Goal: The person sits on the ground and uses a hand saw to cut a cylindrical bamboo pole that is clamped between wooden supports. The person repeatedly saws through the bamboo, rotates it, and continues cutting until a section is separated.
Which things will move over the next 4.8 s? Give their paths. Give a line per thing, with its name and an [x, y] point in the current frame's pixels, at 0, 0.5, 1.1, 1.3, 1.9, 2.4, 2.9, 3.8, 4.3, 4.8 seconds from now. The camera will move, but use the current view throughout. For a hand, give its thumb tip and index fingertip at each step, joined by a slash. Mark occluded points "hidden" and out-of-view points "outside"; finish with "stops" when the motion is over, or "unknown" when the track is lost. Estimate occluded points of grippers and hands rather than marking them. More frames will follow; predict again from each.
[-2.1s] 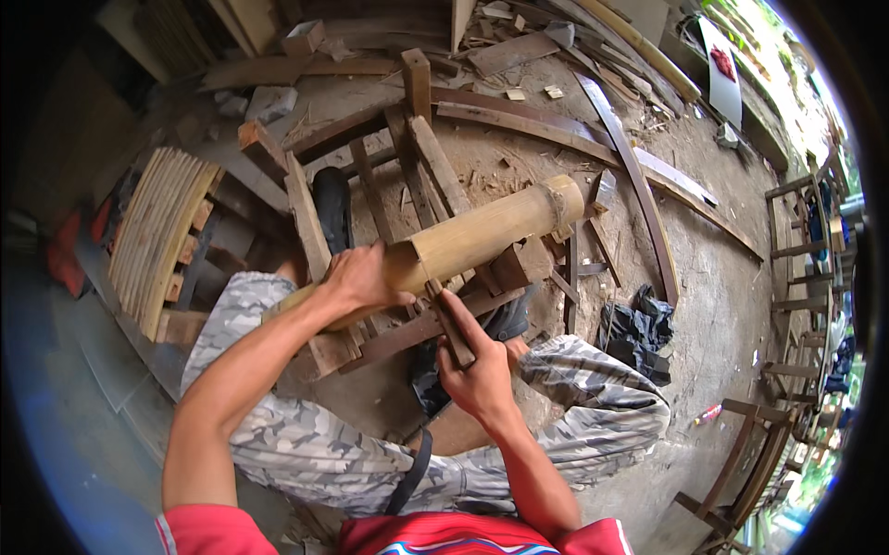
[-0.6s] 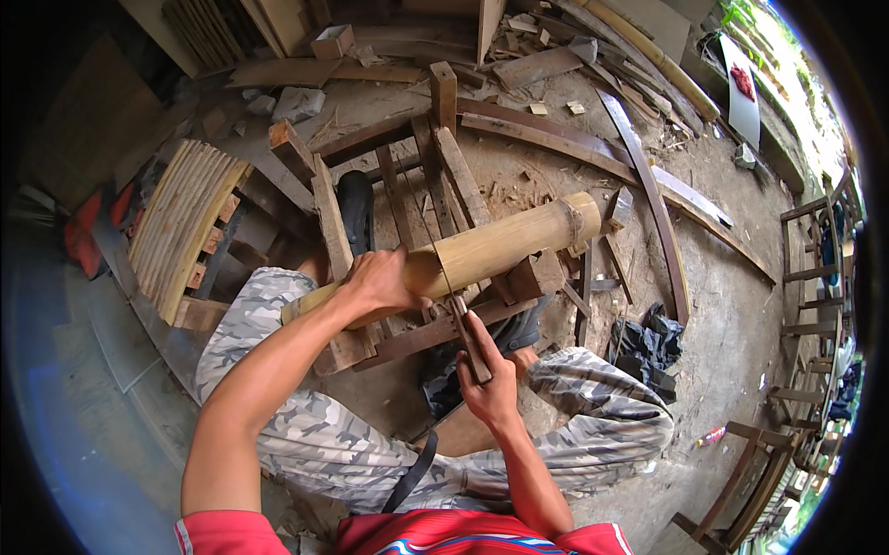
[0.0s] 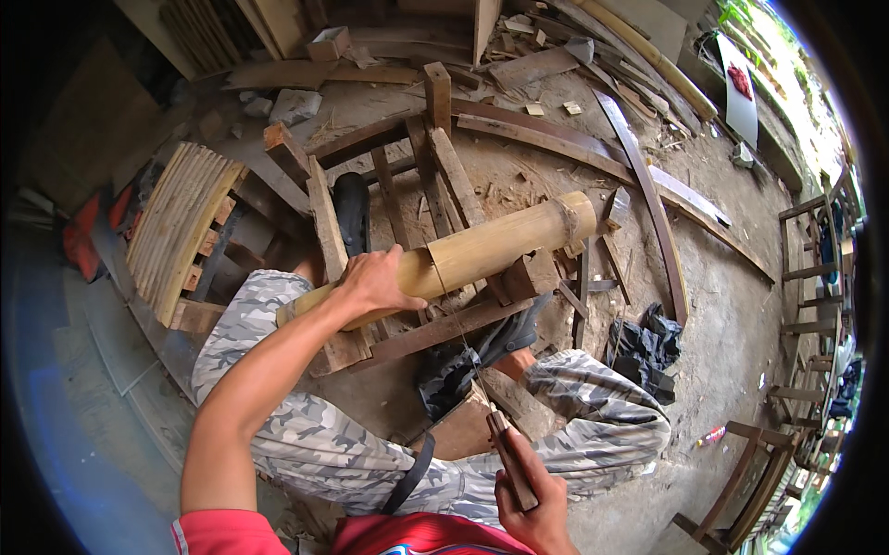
bamboo pole: [443, 266] [447, 259] [446, 263] [442, 263] [446, 254] [446, 262] [447, 262] [439, 245] [429, 223] [422, 222]
hand saw with wooden handle: [479, 377] [444, 281] [473, 351] [479, 381] [444, 280] [465, 335] [462, 335] [492, 341] [478, 344] [481, 337]
left hand: [420, 305]/[390, 264] [416, 304]/[389, 262] [423, 304]/[394, 263] [417, 302]/[389, 260] [415, 299]/[391, 256] [418, 298]/[396, 262] [419, 307]/[397, 248] [400, 286]/[422, 219] [395, 253]/[395, 216] [375, 227]/[392, 204]
right hand: [498, 486]/[508, 432] [453, 345]/[463, 289] [485, 428]/[499, 380] [498, 478]/[511, 427] [455, 338]/[465, 288] [476, 405]/[489, 362] [470, 410]/[485, 371] [498, 416]/[516, 378] [486, 416]/[501, 376] [489, 410]/[506, 370]

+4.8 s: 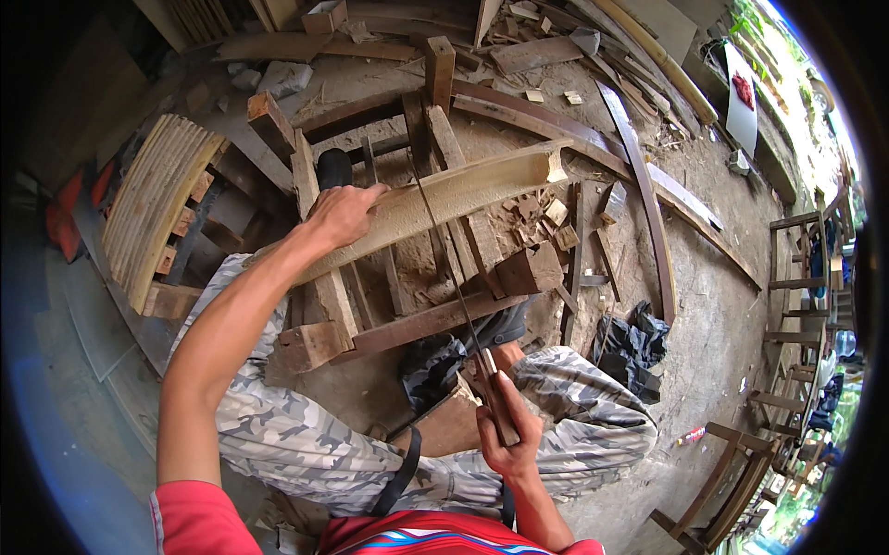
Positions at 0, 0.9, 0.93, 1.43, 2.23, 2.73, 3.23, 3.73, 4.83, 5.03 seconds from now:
bamboo pole: [414, 208] [426, 228] [426, 228] [435, 233] [428, 226] [433, 229] [430, 229] [430, 226] [438, 231] [441, 241]
hand saw with wooden handle: [475, 336] [462, 336] [462, 336] [447, 302] [454, 342] [451, 303] [447, 289] [441, 266] [503, 403] [514, 378]
left hand: [363, 211]/[382, 188] [403, 257]/[388, 216] [402, 258]/[387, 217] [395, 261]/[382, 244] [389, 250]/[376, 241] [391, 245]/[377, 244] [382, 244]/[373, 248] [391, 237]/[372, 237] [409, 257]/[400, 227] [418, 278]/[409, 231]
right hand: [481, 413]/[501, 372] [466, 418]/[489, 373] [465, 421]/[488, 377] [453, 380]/[472, 333] [459, 415]/[474, 371] [456, 385]/[475, 336] [453, 365]/[471, 318] [444, 350]/[466, 302] [498, 484]/[522, 458] [507, 461]/[534, 432]

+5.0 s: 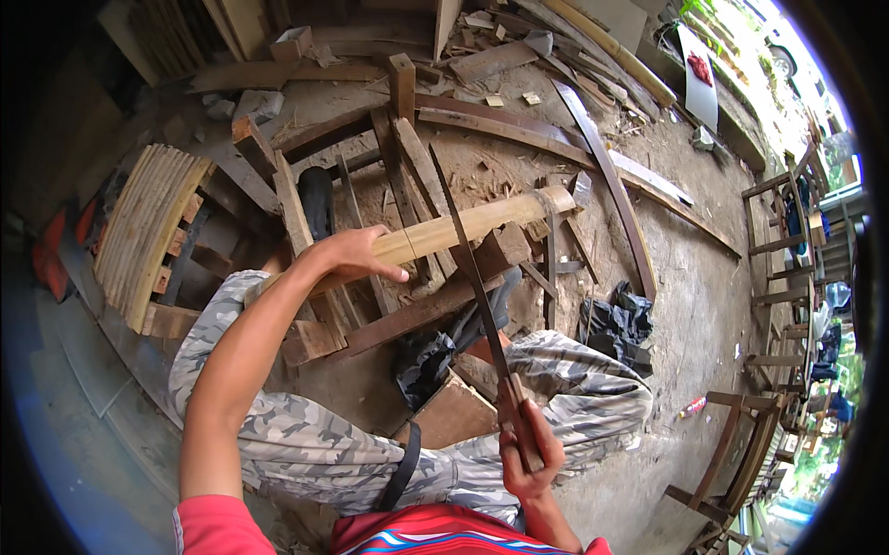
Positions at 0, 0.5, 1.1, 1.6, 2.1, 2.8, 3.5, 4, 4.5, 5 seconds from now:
hand saw with wooden handle: [499, 354] [463, 345] [448, 339] [419, 278] [418, 274] [453, 353] [434, 298] [442, 321] [446, 331] [454, 354]
left hand: [399, 276]/[387, 236] [390, 289]/[373, 239] [384, 288]/[366, 241] [384, 289]/[362, 249] [382, 290]/[361, 247] [383, 290]/[360, 247] [375, 285]/[358, 242] stops
right hand: [504, 436]/[526, 401] [481, 425]/[492, 387] [471, 423]/[478, 382] [440, 356]/[446, 308] [436, 340]/[439, 291] [475, 435]/[480, 384] [459, 386]/[463, 332] [465, 405]/[470, 352] [467, 418]/[471, 366] [473, 430]/[478, 377]

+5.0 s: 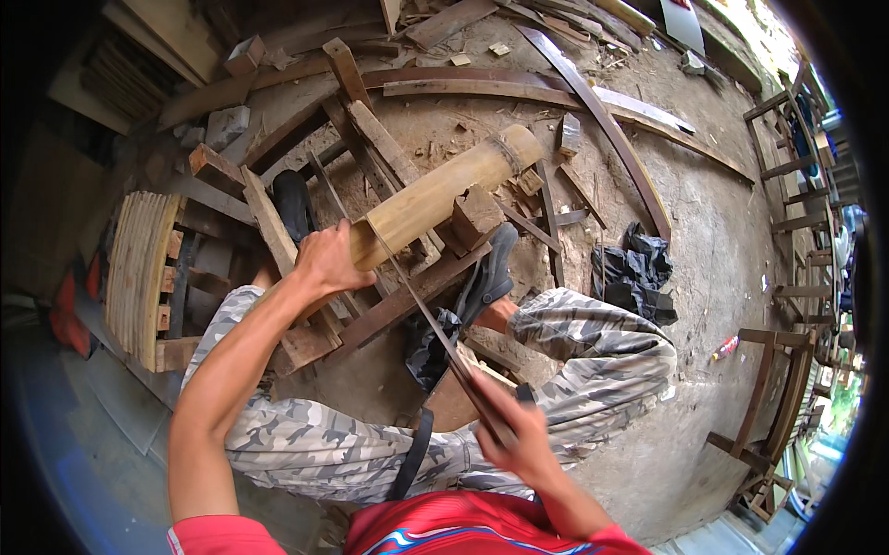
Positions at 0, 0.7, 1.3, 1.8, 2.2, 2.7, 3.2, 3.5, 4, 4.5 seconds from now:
hand saw with wooden handle: [442, 336] [391, 250] [402, 270] [393, 254] [375, 224] [388, 235] [399, 254] [443, 335] [439, 321] [416, 287]
right hand: [474, 413]/[468, 359] [420, 320]/[418, 262] [445, 356]/[440, 303] [428, 338]/[424, 282] [407, 299]/[404, 240] [428, 330]/[423, 271] [440, 343]/[432, 285] [483, 420]/[479, 372] [472, 398]/[467, 346] [450, 367]/[448, 314]

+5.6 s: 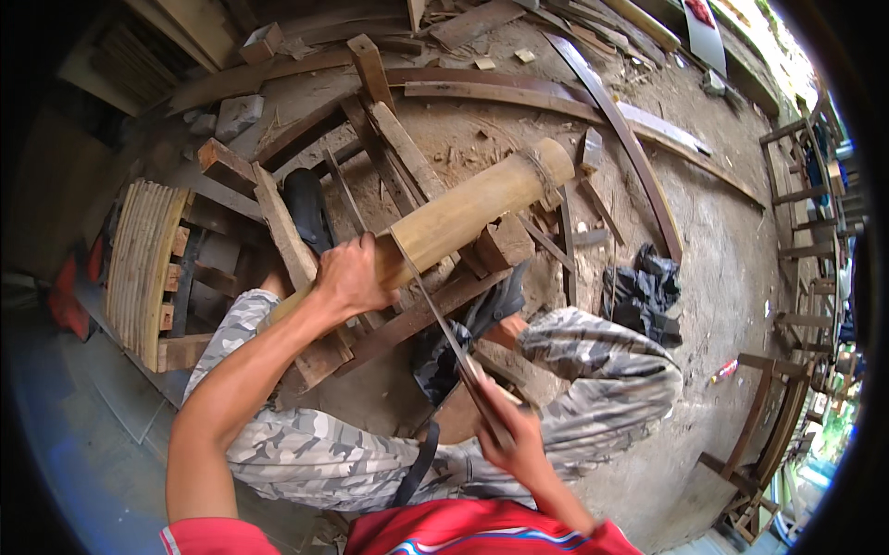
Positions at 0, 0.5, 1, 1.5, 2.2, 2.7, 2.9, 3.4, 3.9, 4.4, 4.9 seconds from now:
hand saw with wooden handle: [453, 340] [434, 307] [408, 267] [414, 269] [427, 290] [422, 289] [436, 314] [444, 320] [446, 320] [474, 378] [444, 322]
left hand: [390, 292]/[360, 246] [382, 289]/[358, 243] [384, 284]/[352, 258] [379, 280]/[355, 249] [390, 287]/[359, 244] [396, 296]/[364, 247] [392, 297]/[365, 248] [391, 290]/[366, 239] [391, 287]/[363, 227] [396, 295]/[365, 234] [393, 286]/[359, 224]
right hand: [479, 416]/[478, 366] [465, 398]/[466, 341] [437, 352]/[440, 293] [441, 353]/[443, 294] [453, 360]/[454, 303] [450, 362]/[448, 302] [467, 394]/[465, 338] [469, 397]/[471, 346] [470, 393]/[473, 343] [506, 454]/[505, 412] [470, 405]/[473, 349]

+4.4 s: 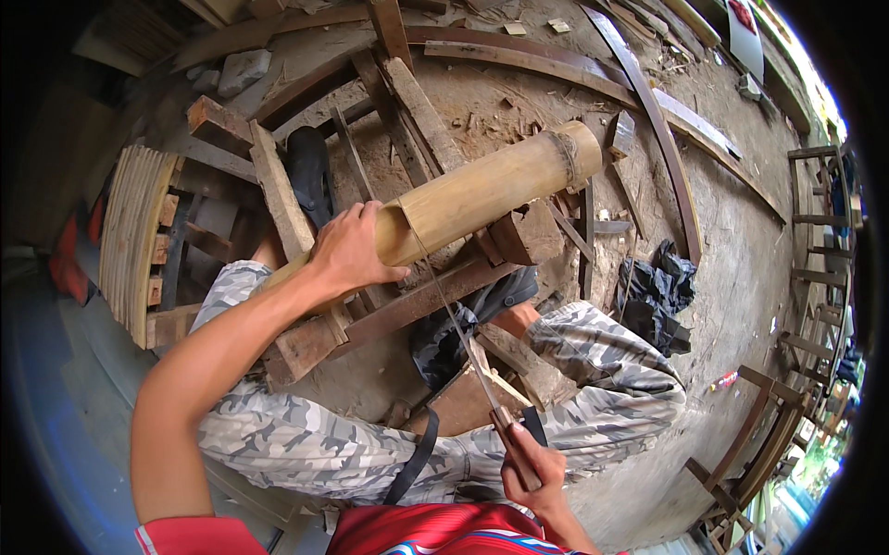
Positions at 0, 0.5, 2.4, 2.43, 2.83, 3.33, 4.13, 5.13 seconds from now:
bamboo pole: [424, 219] [421, 211] [435, 208] [437, 211] [444, 208] [443, 214] [435, 218] [428, 197]
hand saw with wooden handle: [479, 372] [452, 311] [424, 225] [433, 247] [417, 206] [456, 281] [433, 249] [430, 225]
right hand: [504, 455]/[509, 414] [472, 402]/[483, 345] [451, 311]/[454, 252] [458, 329]/[462, 272] [446, 298]/[450, 238] [476, 366]/[479, 310] [448, 332]/[456, 268] [458, 307]/[461, 243]

